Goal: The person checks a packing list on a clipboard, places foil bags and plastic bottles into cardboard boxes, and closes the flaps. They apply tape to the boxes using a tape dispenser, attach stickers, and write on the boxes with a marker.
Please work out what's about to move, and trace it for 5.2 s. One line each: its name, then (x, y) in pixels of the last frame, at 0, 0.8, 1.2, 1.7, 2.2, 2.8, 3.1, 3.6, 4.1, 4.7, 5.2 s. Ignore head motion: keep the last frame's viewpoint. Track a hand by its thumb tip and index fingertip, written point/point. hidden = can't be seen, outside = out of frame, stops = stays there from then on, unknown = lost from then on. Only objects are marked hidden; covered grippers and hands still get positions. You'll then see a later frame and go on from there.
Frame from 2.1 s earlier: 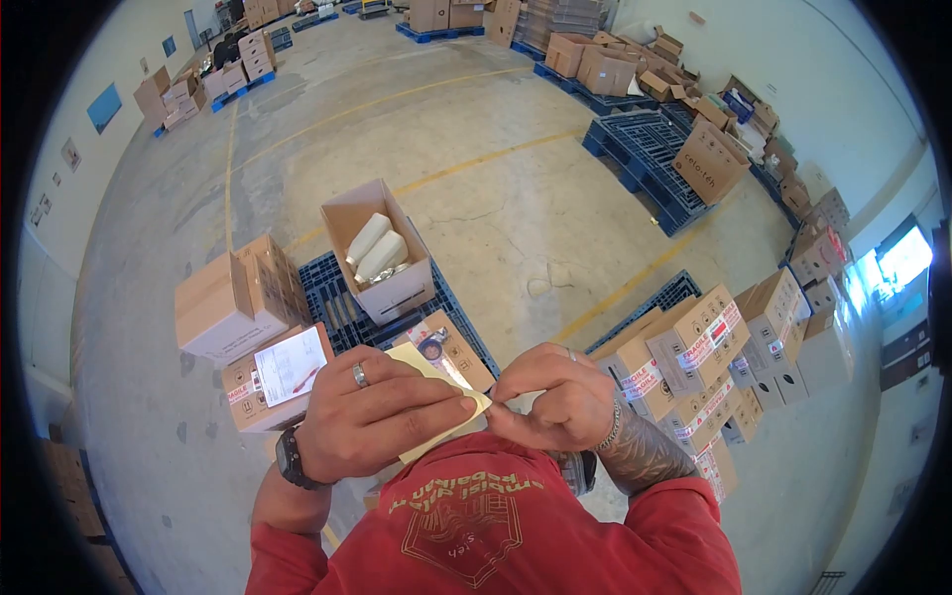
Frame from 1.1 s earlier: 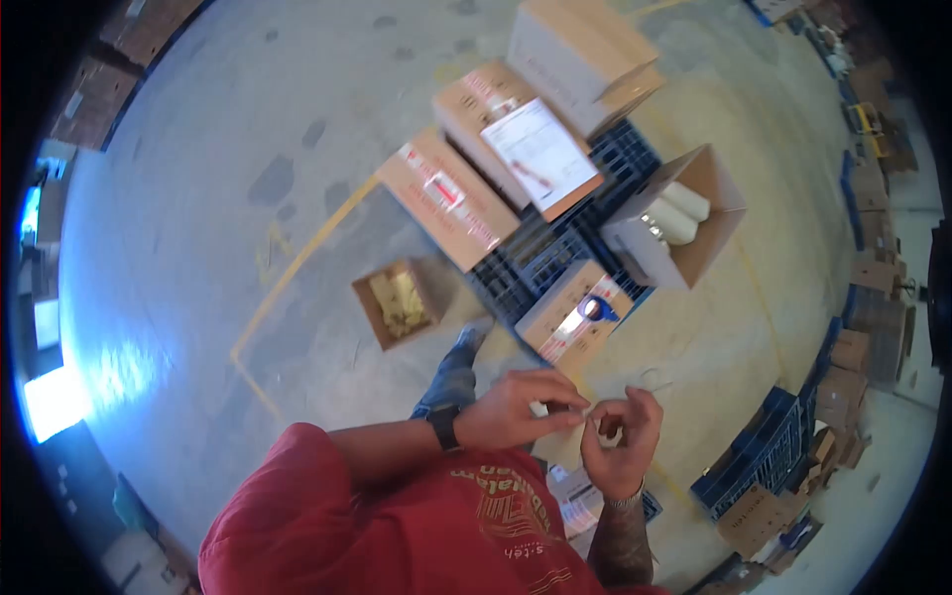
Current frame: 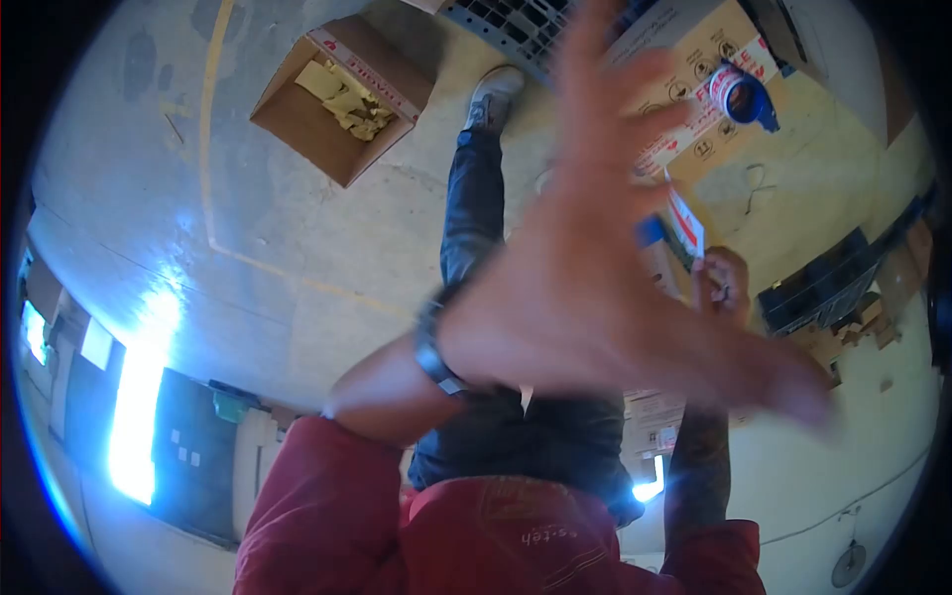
blue tape dispenser with fragile tape: (742, 97) hidden hidden (759, 95) (765, 93) (773, 91) (777, 89) (777, 101) (874, 423) hidden hidden
red and white warning sticker: (684, 220) (720, 264) (733, 282) (727, 225) (707, 122) (712, 110) (719, 120) (731, 139) stops
left hand: (721, 289)/(603, 35) (831, 416)/(843, 310) (851, 321)/(847, 254) (764, 72)/(764, 63) (772, 67)/(780, 26) (666, 156)/(687, 126) (701, 149)/(722, 114) (605, 221)/(592, 161) (740, 173)/(660, 86) unknown
right hand: (697, 265)/(705, 255) (718, 307)/(728, 292) (728, 301)/(735, 294) (722, 257)/(731, 248) (714, 120)/(721, 108) (742, 107)/(756, 103) (776, 108)/(791, 109) (789, 107)/(794, 99) (869, 439)/(883, 418) unknown

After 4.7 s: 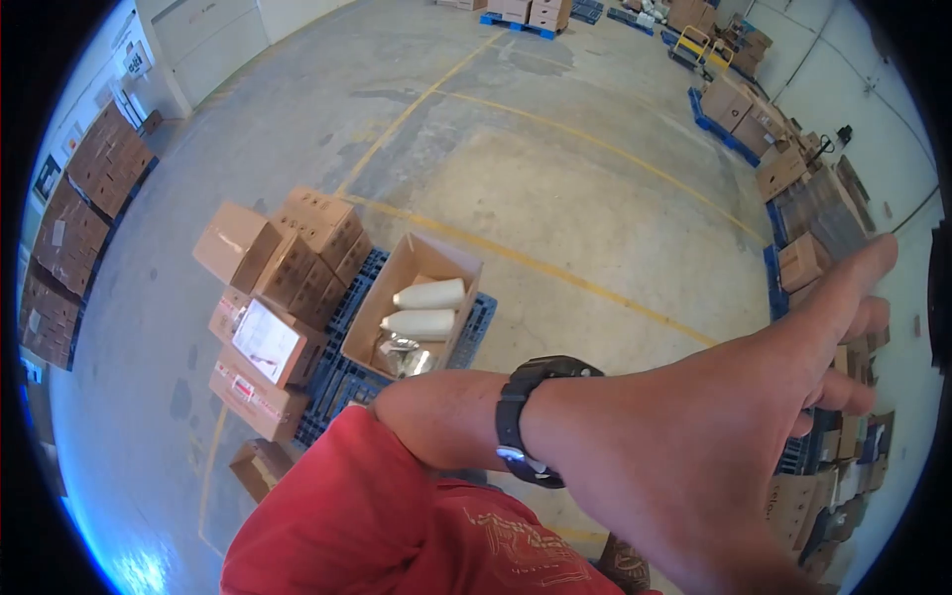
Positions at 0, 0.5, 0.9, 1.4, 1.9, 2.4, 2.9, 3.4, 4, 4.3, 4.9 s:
blue tape dispenser with fragile tape: hidden hidden hidden (590, 130) (447, 147) (418, 178) (441, 282) (432, 295) (374, 296) (407, 319) (387, 357)
large cardboard box: (414, 309) (414, 309) (414, 309) (414, 309) (414, 309) (414, 309) (410, 330) (428, 339) (416, 342) stops
left hand: (788, 572)/(838, 245) (710, 49)/(726, 52) (702, 56)/(668, 33) (548, 113)/(546, 110) (438, 92)/(437, 91) (297, 153)/(276, 155) (410, 360)/(393, 382) (438, 311)/(411, 345) (441, 313)/(412, 345) (433, 334)/(421, 362) (411, 365)/(412, 406)
right hand: (647, 409)/(639, 413) (680, 265)/(674, 272) (660, 178)/(657, 186) (563, 130)/(566, 139) (435, 172)/(429, 173) (411, 189)/(407, 193) (441, 282)/(440, 286) (431, 299)/(432, 299) (374, 295)/(364, 318) (407, 326)/(410, 343) (389, 355)/(389, 378)

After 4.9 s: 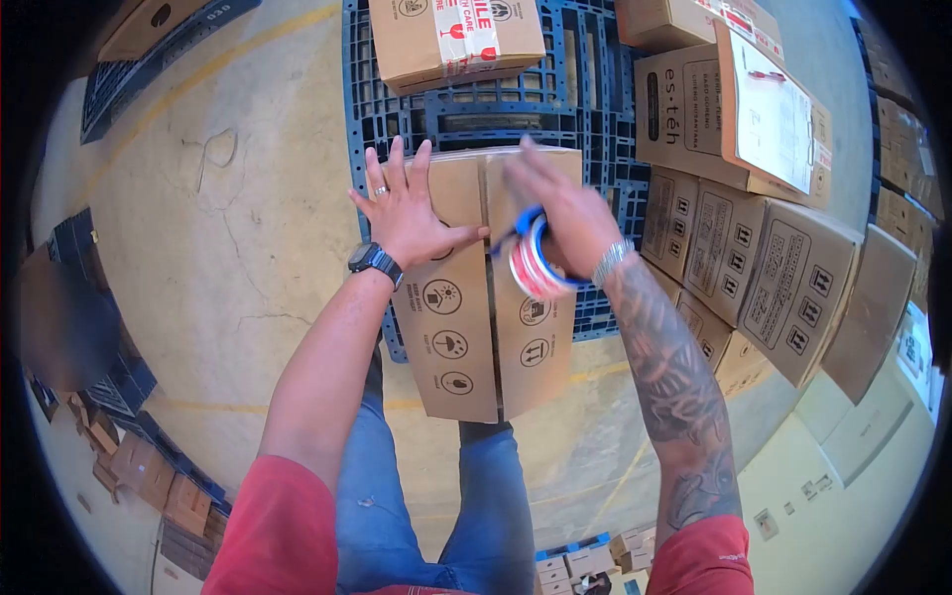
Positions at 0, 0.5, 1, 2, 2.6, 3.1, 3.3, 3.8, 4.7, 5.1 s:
blue tape dispenser with fragile tape: (538, 257) (527, 200) (492, 106) (504, 457) (490, 425) (517, 428) (521, 413) (536, 453) stops
large cardboard box: (479, 283) (473, 267) (462, 264) (496, 297) stops
left hand: (475, 232)/(421, 143) (475, 217)/(425, 148) (473, 219)/(424, 151) (516, 315)/(521, 274) (519, 317)/(527, 278) (459, 437)/(479, 392) (408, 457)/(406, 417) (178, 361)/(172, 306) (256, 376)/(258, 299) outside
right hand: (536, 240)/(507, 183) (515, 178)/(494, 135) (457, 123)/(442, 93) (502, 433)/(502, 427) (498, 411)/(492, 400) (536, 415)/(537, 410) (540, 406)/(543, 398) outside outside unknown

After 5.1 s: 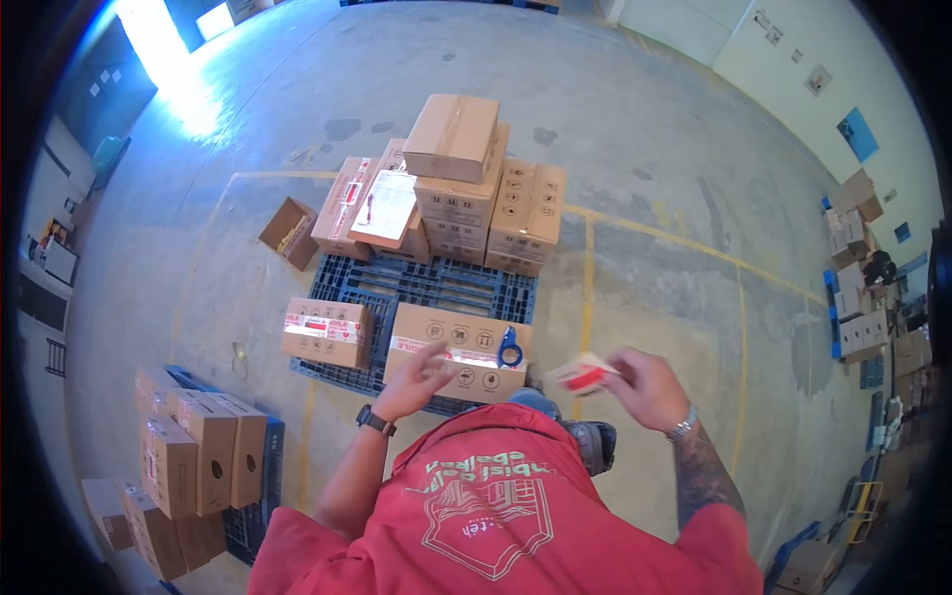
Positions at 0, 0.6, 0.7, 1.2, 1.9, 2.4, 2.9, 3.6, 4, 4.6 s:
red and white warning sticker: (583, 375) (478, 375) (472, 375) (483, 397) (473, 408) (450, 387) (481, 357) (524, 338) stops
left hand: (447, 376)/(443, 351) (484, 374)/(492, 354) (484, 381)/(490, 360) (486, 426)/(500, 413) (483, 439)/(496, 424) (475, 435)/(490, 422) (477, 422)/(471, 395) (470, 403)/(473, 398) (470, 398)/(474, 395) (464, 397)/(472, 394)
right hand: (607, 379)/(610, 375) (509, 362)/(510, 344) (506, 370)/(508, 353) (514, 420)/(552, 419) (508, 427)/(546, 432) (513, 422)/(538, 417) (507, 396)/(492, 396) (511, 381)/(496, 363) (511, 378)/(496, 362) (509, 373)/(494, 362)

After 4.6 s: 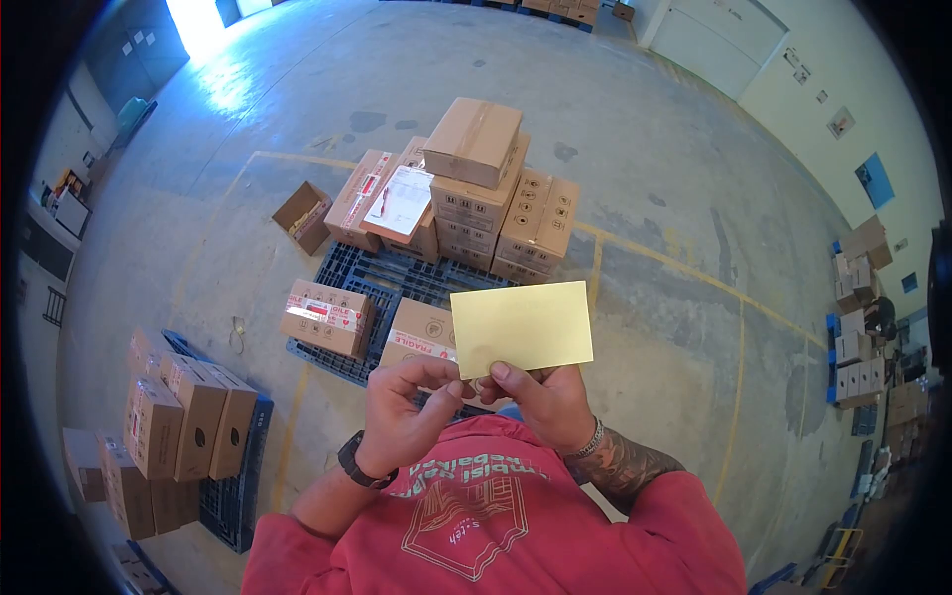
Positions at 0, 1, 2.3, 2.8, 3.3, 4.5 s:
red and white warning sticker: (521, 329) (470, 355) (465, 353) (460, 341) (451, 360) (453, 356)
yellow sticker backing paper: hidden hidden (431, 343) (442, 358) (405, 359) (413, 387)
left hand: (454, 383)/(462, 382) (434, 384)/(454, 370) (433, 349)/(431, 336) (432, 351)/(433, 348) (400, 352)/(394, 349) (423, 382)/(417, 387)
right hand: (500, 365)/(488, 353) (493, 385)/(492, 373) (490, 362)/(499, 335) (455, 350)/(457, 347) (465, 360)/(464, 367) (479, 377)/(499, 365)

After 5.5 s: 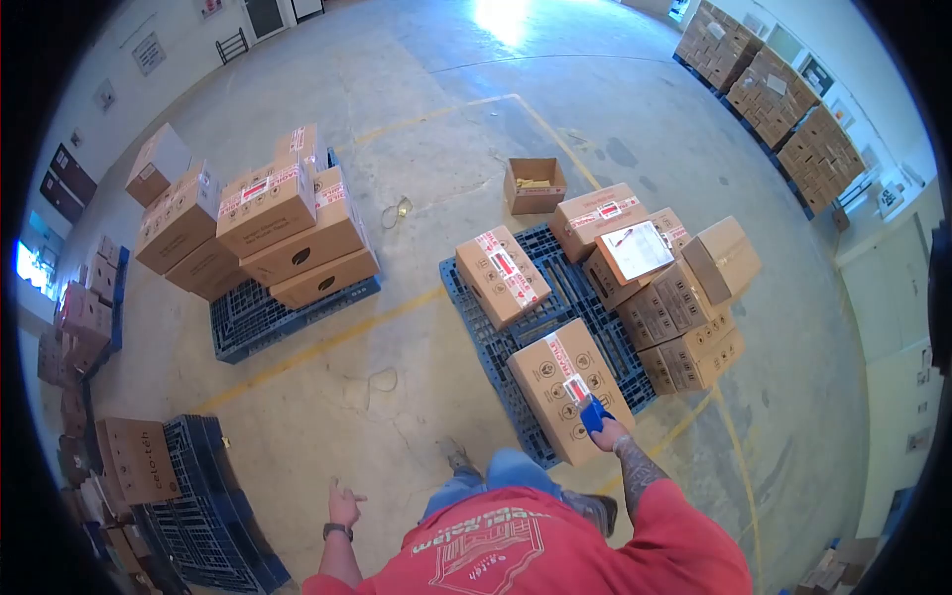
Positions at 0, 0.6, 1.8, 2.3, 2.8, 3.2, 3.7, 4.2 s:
blue tape dispenser with fragile tape: (595, 415) (556, 386) (587, 218) stops
small taped cardboard box: (503, 275) (503, 275) (503, 275) (499, 285) (517, 290) (600, 373) (599, 409) (587, 401)
red and white warning sticker: (504, 263) (504, 263) (504, 263) (504, 263) (502, 270) (597, 360) (603, 398) (600, 396)
left hand: (345, 488)/(343, 480) (341, 365)/(336, 383) (528, 169)/(520, 169) (499, 240)/(483, 249) (510, 225)/(499, 238) (599, 309)/(583, 321) (602, 343)/(590, 339) (509, 264)/(513, 270)
right hand: (592, 434)/(603, 425) (551, 396)/(562, 396) (575, 216)/(583, 216) (509, 338)/(499, 348) (507, 342)/(504, 345) (607, 420)/(588, 440) (537, 444)/(527, 450) (352, 298)/(349, 302)

